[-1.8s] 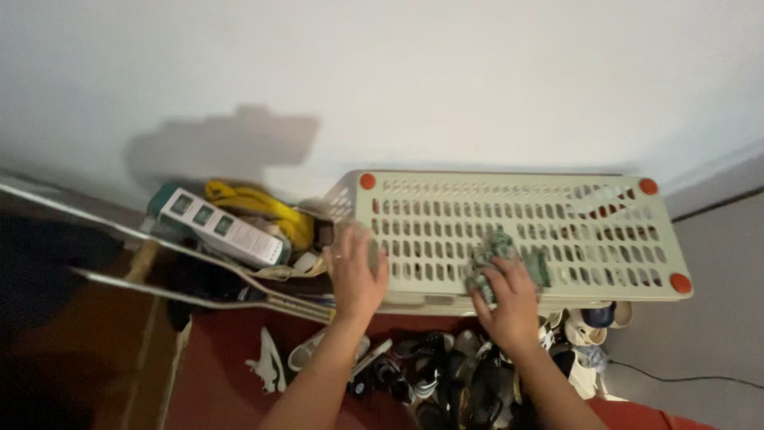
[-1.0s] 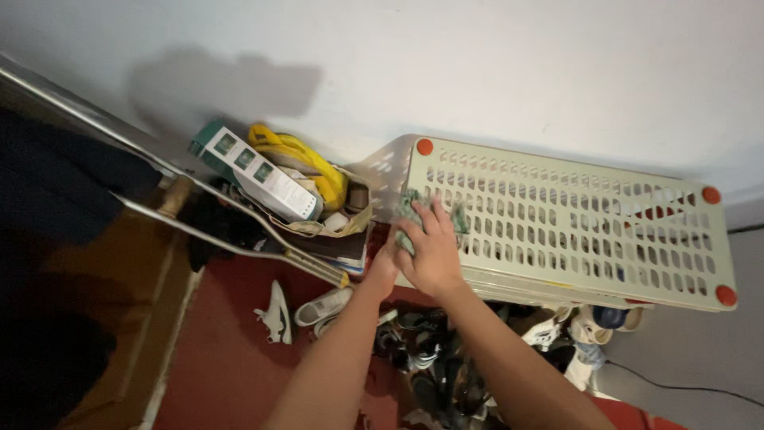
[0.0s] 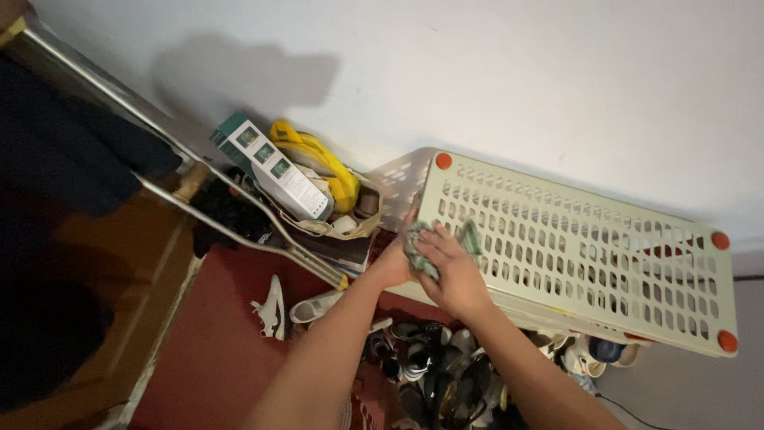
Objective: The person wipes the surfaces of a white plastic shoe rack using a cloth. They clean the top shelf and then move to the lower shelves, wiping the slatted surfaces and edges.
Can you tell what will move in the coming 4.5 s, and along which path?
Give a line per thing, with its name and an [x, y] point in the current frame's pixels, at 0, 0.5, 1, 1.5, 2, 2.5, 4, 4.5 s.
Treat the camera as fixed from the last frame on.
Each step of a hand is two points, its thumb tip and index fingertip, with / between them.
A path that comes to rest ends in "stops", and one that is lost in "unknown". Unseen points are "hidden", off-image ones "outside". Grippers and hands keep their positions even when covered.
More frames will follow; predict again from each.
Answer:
green patterned cloth: [439, 245] [453, 216] [448, 165] [453, 166] [448, 214] [453, 165] [445, 203] [428, 153]
left hand: [416, 222]/[427, 216] [443, 282]/[414, 222] [444, 275]/[416, 224] [442, 279]/[417, 225] [445, 279]/[416, 223] [447, 278]/[420, 224] [443, 252]/[415, 186] [430, 167]/[416, 142]
right hand: [421, 274]/[417, 244] [422, 222]/[423, 191] [427, 158]/[434, 138] [434, 160]/[442, 141] [430, 231]/[426, 202] [431, 176]/[429, 149] [452, 189]/[452, 193] [452, 223]/[466, 202]

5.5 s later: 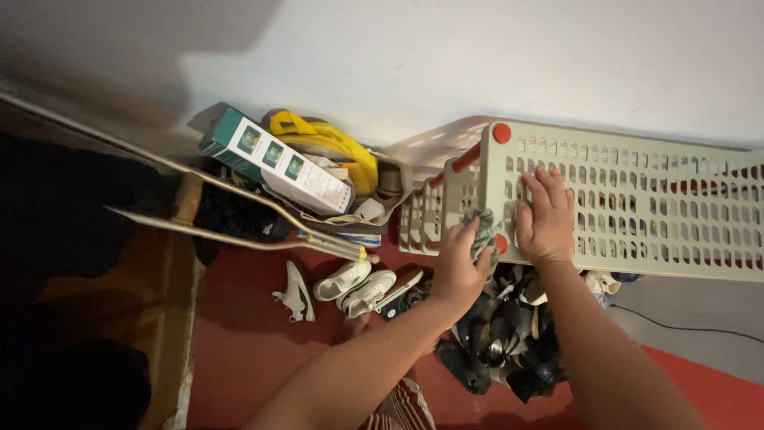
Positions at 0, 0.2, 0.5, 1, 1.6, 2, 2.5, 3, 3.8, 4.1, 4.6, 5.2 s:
green patterned cloth: [481, 234] [482, 226] [482, 177] [489, 129] [477, 173] [478, 211] [467, 148] [462, 159] [461, 153] [473, 152] [472, 155] [453, 174]
left hand: [490, 245]/[478, 218] [486, 236]/[479, 211] [485, 190]/[479, 162] [487, 137]/[482, 113] [485, 186]/[476, 160] [483, 216]/[474, 192] [476, 163]/[465, 131] [463, 173]/[457, 151] [463, 173]/[458, 143] [473, 168]/[477, 133] [470, 163]/[469, 137] [461, 188]/[447, 158]

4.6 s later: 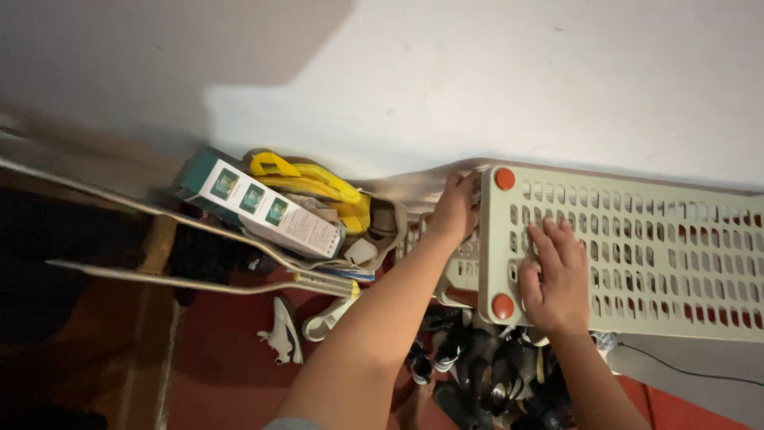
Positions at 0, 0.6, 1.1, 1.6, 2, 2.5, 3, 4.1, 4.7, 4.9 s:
green patterned cloth: [473, 191] [453, 209] [460, 268] [431, 295] [462, 326] [505, 319] hidden [506, 295] [592, 297] [621, 299]
left hand: [471, 199]/[469, 172] [462, 225]/[447, 193] [456, 270]/[444, 250] [431, 297]/[416, 286] [463, 319]/[455, 308] [461, 319]/[457, 307] [458, 275]/[446, 259] [438, 270]/[425, 265] [445, 275]/[435, 271] [449, 273]/[439, 271]
right hand: [528, 264]/[533, 228] [530, 261]/[534, 225] [536, 264]/[538, 229] [571, 270]/[565, 247] [506, 367]/[503, 353] [504, 317]/[529, 302] [453, 314]/[460, 285] [516, 320]/[513, 299] [600, 319]/[601, 298] [628, 315]/[629, 300]

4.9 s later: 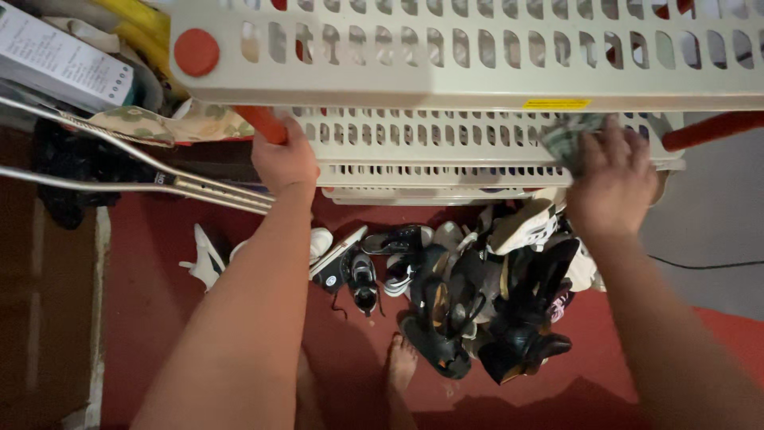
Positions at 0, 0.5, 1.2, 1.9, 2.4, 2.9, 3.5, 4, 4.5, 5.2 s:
green patterned cloth: [573, 140] [616, 132] [434, 141] [361, 134] [352, 124] [497, 138] hidden hidden hidden hidden
left hand: [287, 112]/[281, 117] [286, 112]/[278, 110] [289, 115]/[274, 110] [296, 111]/[267, 93] [295, 111]/[266, 92] [291, 118]/[277, 115] [286, 118]/[282, 122] [286, 119]/[283, 125] [294, 121]/[284, 122] [297, 125]/[275, 107]
right hand: [586, 164]/[586, 138] [620, 173]/[624, 140] [406, 173]/[392, 135] [329, 172]/[307, 132] [354, 143]/[326, 114] [514, 139]/[514, 117] [600, 117]/[612, 91] [606, 98]/[630, 79] [585, 110]/[596, 97] [387, 145]/[362, 109]

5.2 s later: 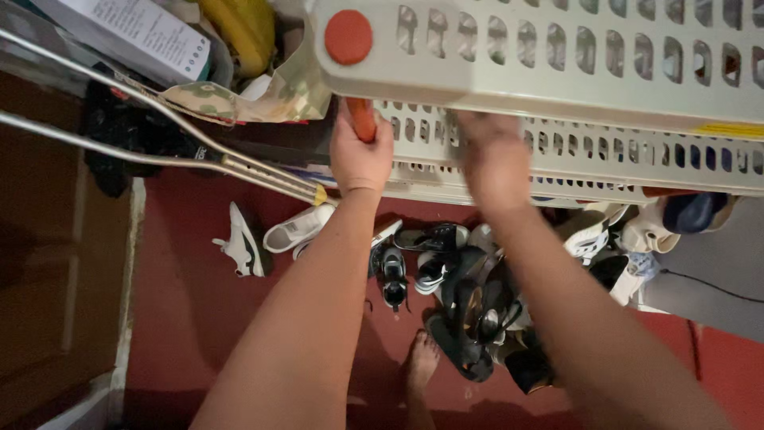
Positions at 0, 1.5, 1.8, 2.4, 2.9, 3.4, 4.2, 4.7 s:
green patterned cloth: hidden [408, 103] [428, 131] stops
white plastic shoe rack: [579, 102] [579, 102] [579, 102] [549, 121] [530, 115] [506, 126] [442, 135] [442, 135]
black shoe with orange patch: hidden hidden hidden hidden hidden hidden [625, 300] [600, 281]
left hand: [383, 119]/[361, 97] [394, 113]/[361, 75] [378, 115]/[359, 101] [346, 123]/[340, 118] [346, 117]/[337, 114] [342, 136]/[292, 153] [529, 308]/[524, 298] [512, 253]/[513, 233]
right hand: [475, 148]/[457, 108] [426, 127]/[433, 79] [650, 208]/[664, 188] outside outside [748, 150]/outside [649, 322]/[653, 309] [543, 283]/[576, 273]

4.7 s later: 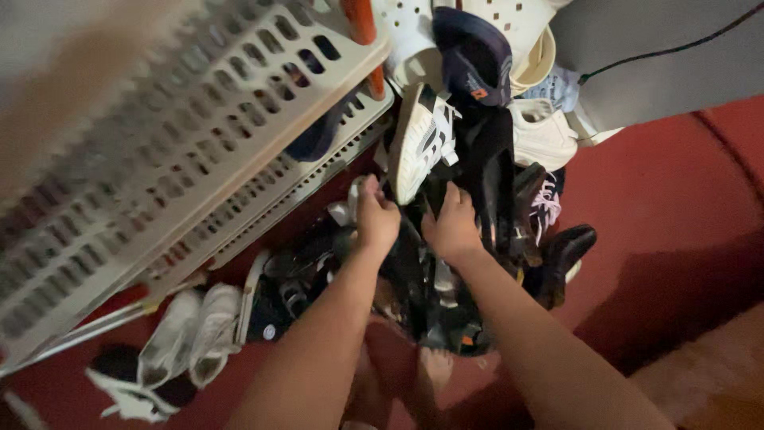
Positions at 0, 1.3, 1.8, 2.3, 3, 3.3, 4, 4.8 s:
white plastic shoe rack: [179, 137] [179, 137] [179, 137] [179, 137] [259, 86] [252, 81] [256, 47] [251, 53]
white sneaker with dark stripes: [423, 141] [504, 162] [511, 185] stops
navy slipper: [473, 57] [494, 114] [520, 111] hidden hidden hidden hidden hidden
plain white sneaker: [542, 135] [571, 165] [612, 181] stops
black leather shoe: [561, 263] [582, 232] [615, 259] stops
black sandal with pink straps: [546, 205] [515, 278] [531, 288] [552, 301] stops
black shoe with orange patch: [483, 167] [514, 229] [534, 244] [538, 249] stops
left hand: [387, 198]/[373, 176] [437, 197]/[429, 182] [446, 263]/[445, 251] [208, 326]/[211, 303] outside outside outside outside
right hand: [425, 217]/[455, 177] [491, 243]/[532, 206] [492, 266]/[507, 234] [444, 83]/[441, 51] outside outside outside outside

